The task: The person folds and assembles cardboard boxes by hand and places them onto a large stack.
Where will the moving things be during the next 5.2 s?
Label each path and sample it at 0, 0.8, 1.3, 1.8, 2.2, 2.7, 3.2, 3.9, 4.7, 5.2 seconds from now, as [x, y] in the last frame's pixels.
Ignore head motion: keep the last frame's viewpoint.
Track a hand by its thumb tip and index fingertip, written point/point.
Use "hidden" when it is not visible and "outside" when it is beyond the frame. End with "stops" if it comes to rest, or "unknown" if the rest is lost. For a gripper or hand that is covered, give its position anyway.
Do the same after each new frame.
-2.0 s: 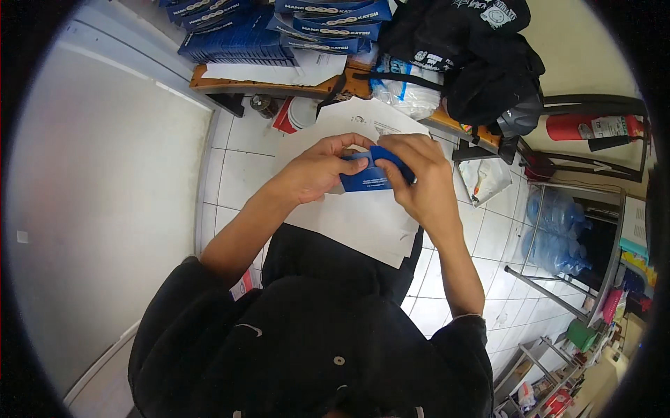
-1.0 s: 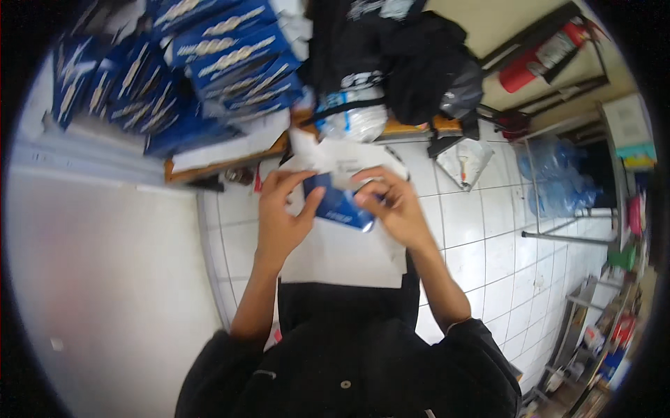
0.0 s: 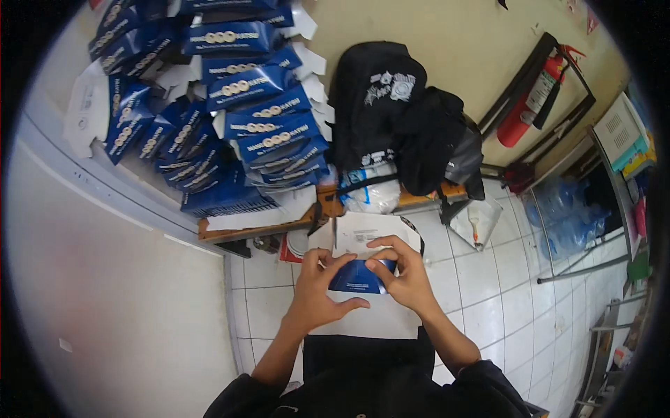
blue and white cardboard food box: [375, 308] [375, 308] [375, 308] [361, 276] [362, 278] [364, 280] [364, 281] [365, 275] [379, 273] [412, 262]
left hand: [359, 296]/[350, 260] [346, 283]/[329, 261] [360, 298]/[344, 276] [341, 293]/[316, 279] [336, 302]/[308, 282] [362, 319]/[347, 293] [362, 319]/[348, 293] [379, 295]/[361, 274] [373, 278]/[375, 273] [357, 234]/[363, 221]

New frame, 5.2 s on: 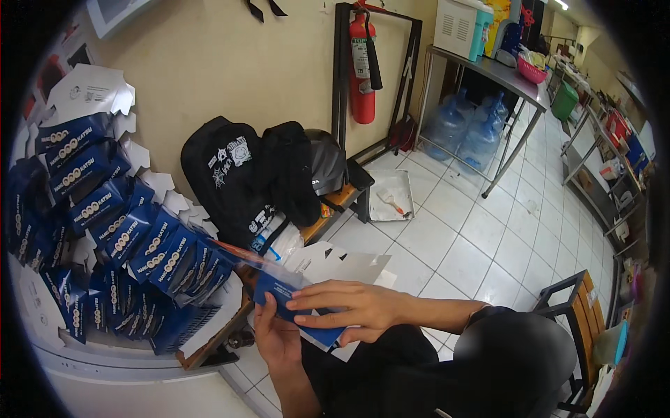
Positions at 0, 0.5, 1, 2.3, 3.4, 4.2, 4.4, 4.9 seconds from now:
blue and white cardboard food box: [288, 298] [261, 352] [246, 347] [290, 292] [289, 287] [289, 314] [287, 318] [274, 303]
left hand: [264, 296]/[267, 282] [241, 363]/[242, 346] [236, 370]/[225, 350] [286, 290]/[283, 283] [293, 285]/[291, 278] [288, 343]/[277, 333] [284, 339]/[276, 330] [264, 322]/[255, 309]
right hand: [347, 343]/[302, 314] [345, 277]/[350, 266] [343, 288]/[346, 269] [326, 304]/[317, 297] [314, 299]/[309, 290] [287, 296]/[282, 279] [281, 310]/[274, 294] [276, 304]/[270, 282]

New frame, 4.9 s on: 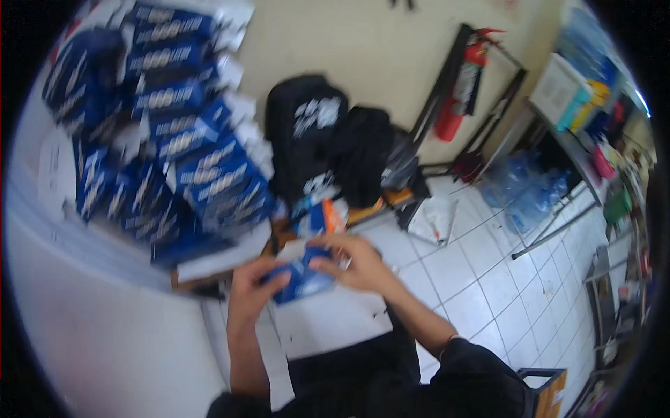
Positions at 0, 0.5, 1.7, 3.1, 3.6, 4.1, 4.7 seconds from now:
blue and white cardboard food box: [307, 266] [315, 266] [332, 237] [303, 290] [308, 276] [306, 277] [303, 286]
left hand: [290, 280]/[285, 264] [310, 270]/[309, 258] [303, 241]/[278, 207] [308, 290]/[311, 290] [270, 285]/[257, 279] [297, 278]/[292, 269] [314, 306]/[298, 279]
right hand: [312, 268]/[314, 245] [321, 264]/[323, 246] [354, 267]/[360, 222] [317, 283]/[306, 273] [331, 263]/[325, 260] [324, 272]/[319, 270] [315, 279]/[310, 273]

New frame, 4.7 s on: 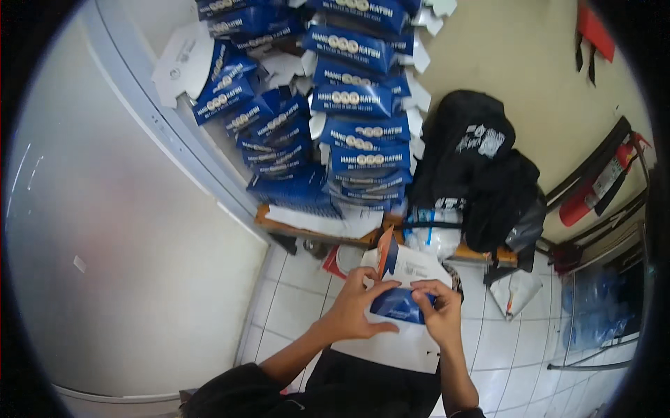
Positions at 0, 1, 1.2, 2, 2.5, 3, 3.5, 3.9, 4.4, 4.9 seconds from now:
blue and white cardboard food box: [398, 296] hidden outside hidden hidden hidden hidden hidden hidden hidden
blue and white cardboard food box: [396, 340] [396, 340] [396, 340] [399, 309] [403, 318] [402, 319] [418, 314] [447, 292] [428, 289] [413, 297]
left hand: [394, 319]/[397, 288] [394, 320]/[377, 294] [396, 321]/[379, 295] [371, 317]/[355, 297] [390, 333]/[379, 305] [414, 334]/[407, 315] [427, 316]/[426, 316] [440, 275]/[442, 270] [435, 289]/[439, 285] [388, 309]/[388, 298]

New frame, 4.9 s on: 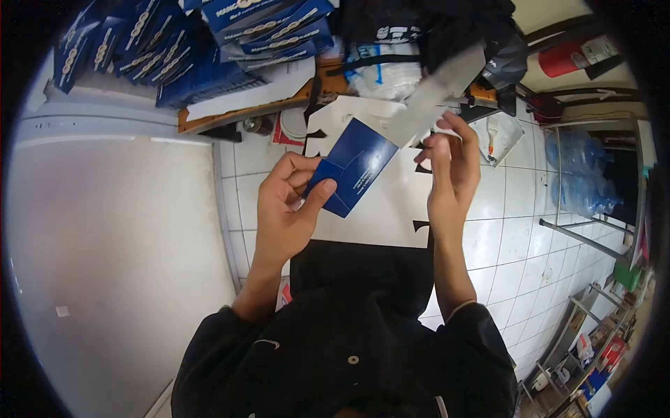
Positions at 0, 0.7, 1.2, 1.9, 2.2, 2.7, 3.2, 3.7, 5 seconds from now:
blue and white cardboard food box: [366, 157] [353, 182] [366, 142] [339, 182] [360, 163] [360, 177] [346, 192] [272, 139] hidden
left hand: [336, 181]/[332, 165] [341, 189]/[336, 150] [355, 185]/[357, 141] [346, 178]/[354, 168] [279, 172]/[265, 150] [349, 178]/[349, 151] [340, 215]/[340, 166] [287, 208]/[258, 180] [362, 195]/[332, 162]
right hand: [432, 142]/[438, 117] [362, 198]/[368, 162] [434, 128]/[427, 103] [367, 178]/[364, 161] [394, 164]/[392, 152] [382, 174]/[379, 170] [362, 187]/[363, 175] [304, 240]/[298, 210] unknown

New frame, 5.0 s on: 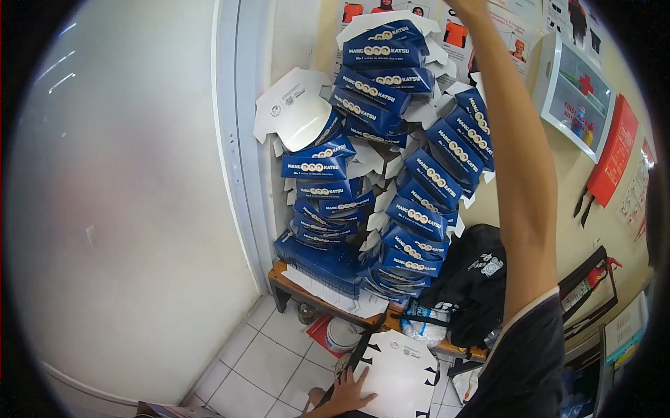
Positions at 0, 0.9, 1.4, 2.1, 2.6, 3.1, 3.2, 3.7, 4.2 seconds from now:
blue and white cardboard food box: [398, 376] [388, 381] [393, 382] [392, 379] [396, 381] [411, 392] [422, 388] [462, 362] [426, 364]
left hand: [376, 395]/[367, 368] [355, 390]/[346, 374] [372, 407]/[375, 385] [378, 394]/[377, 380] [391, 396]/[387, 383] [414, 387]/[415, 385] [428, 375]/[431, 371] [451, 356]/[451, 345] [424, 366]/[423, 362]
right hand: outside [413, 398]/[429, 398] [382, 401]/[402, 396] [391, 399]/[405, 393] [389, 408]/[409, 402] [451, 416]/[449, 409] outside/[473, 404] [464, 396]/[469, 383] [428, 394]/[432, 383]

